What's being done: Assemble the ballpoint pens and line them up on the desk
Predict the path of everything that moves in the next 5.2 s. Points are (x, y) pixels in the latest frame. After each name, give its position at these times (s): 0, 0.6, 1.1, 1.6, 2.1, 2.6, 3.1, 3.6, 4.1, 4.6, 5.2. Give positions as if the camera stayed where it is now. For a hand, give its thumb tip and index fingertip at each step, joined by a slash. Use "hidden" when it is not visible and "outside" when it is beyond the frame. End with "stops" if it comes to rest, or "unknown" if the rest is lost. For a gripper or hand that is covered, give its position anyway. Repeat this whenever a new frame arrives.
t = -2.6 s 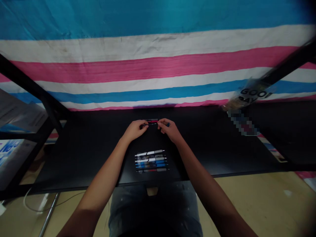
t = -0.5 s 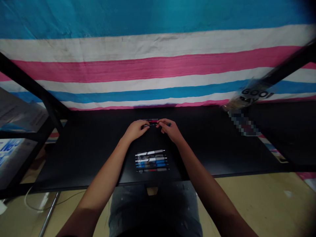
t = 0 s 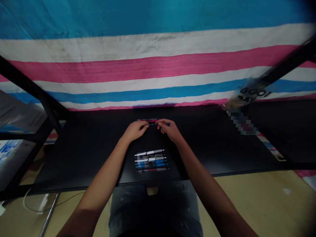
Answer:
blue ballpoint pen: (167, 124) (166, 124) (166, 124) (166, 124) (166, 124) (165, 124) (164, 125) (167, 124) (160, 120) stops
right hand: (158, 123)/(156, 123) (157, 123)/(155, 123) (157, 123)/(155, 124) (157, 124)/(155, 124) (157, 123)/(155, 123) (156, 125)/(156, 123) (161, 119)/(157, 119) (166, 114)/(161, 123) (162, 119)/(160, 119) stops

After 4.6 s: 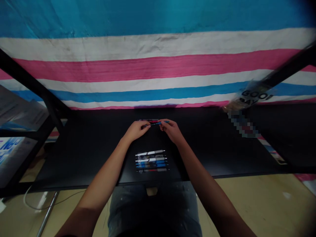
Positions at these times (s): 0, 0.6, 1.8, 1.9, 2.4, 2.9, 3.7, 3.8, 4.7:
thin pen refill: (153, 124) (153, 123) (151, 121) (151, 121) (150, 118) (154, 114) (150, 118) hidden hidden
left hand: (150, 126)/(151, 127) (149, 126)/(150, 125) (147, 121)/(148, 121) (147, 121)/(148, 122) (146, 123)/(148, 119) (145, 119)/(146, 118) (148, 121)/(146, 120) (148, 120)/(147, 119) (144, 119)/(147, 118)

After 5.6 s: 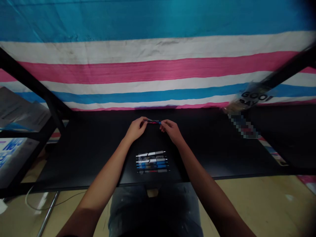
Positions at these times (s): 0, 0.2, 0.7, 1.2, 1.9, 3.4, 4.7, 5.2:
left hand: (146, 122)/(149, 120) (147, 122)/(149, 120) (147, 122)/(148, 120) (148, 123)/(150, 121) (148, 125)/(152, 124) (149, 124)/(151, 123) (152, 127)/(154, 127) (151, 126)/(152, 125)
right hand: (161, 122)/(161, 126) (161, 122)/(161, 126) (161, 123)/(161, 123) (161, 124)/(161, 124) (160, 124)/(160, 126) (162, 122)/(162, 125) (156, 128)/(155, 125) (156, 127)/(155, 125)

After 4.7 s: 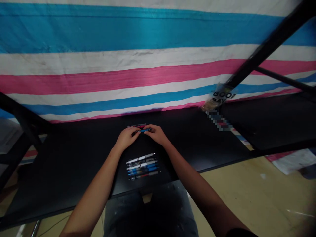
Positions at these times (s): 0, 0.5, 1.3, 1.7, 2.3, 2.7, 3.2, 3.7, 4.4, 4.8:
blue ballpoint pen: (144, 130) (141, 130) (142, 130) (141, 131) (142, 131) (138, 127) (136, 129) (131, 130) stops
left hand: (140, 132)/(142, 131) (139, 132)/(140, 130) (138, 132)/(140, 131) (138, 132)/(140, 131) (140, 133)/(141, 131) (128, 121)/(131, 123) (124, 124)/(126, 119) (117, 125)/(122, 131) (119, 123)/(124, 129) (120, 124)/(125, 125)
right hand: (144, 132)/(143, 130) (144, 132)/(143, 130) (144, 130)/(145, 131) (145, 130)/(145, 131) (147, 129)/(150, 136) (148, 124)/(151, 133) (146, 125)/(147, 134) (141, 133)/(143, 134) stops

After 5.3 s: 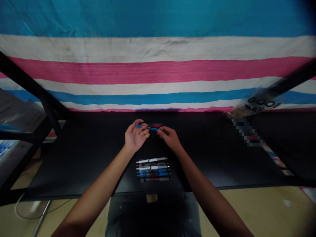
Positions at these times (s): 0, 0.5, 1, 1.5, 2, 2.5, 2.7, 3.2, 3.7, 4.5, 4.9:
white ballpoint pen: (152, 160) (152, 160) (152, 160) (152, 160) (152, 160) (152, 160) (151, 160) (150, 153) (149, 140) stops
left hand: (136, 120)/(141, 121) (136, 121)/(140, 120) (142, 120)/(143, 123) (141, 128)/(141, 128) (141, 129)/(142, 129) (141, 129)/(141, 128) (140, 127)/(141, 127) (142, 126)/(144, 125) (138, 131)/(139, 129) (141, 130)/(140, 128) (141, 127)/(139, 128)
right hand: (157, 130)/(157, 133) (157, 130)/(157, 132) (161, 128)/(160, 129) (162, 129)/(160, 128) (161, 130)/(159, 128) (161, 135)/(160, 135) (160, 154)/(157, 154) (162, 151)/(160, 154) (159, 133)/(157, 135) (158, 129)/(156, 133) (159, 129)/(156, 133)

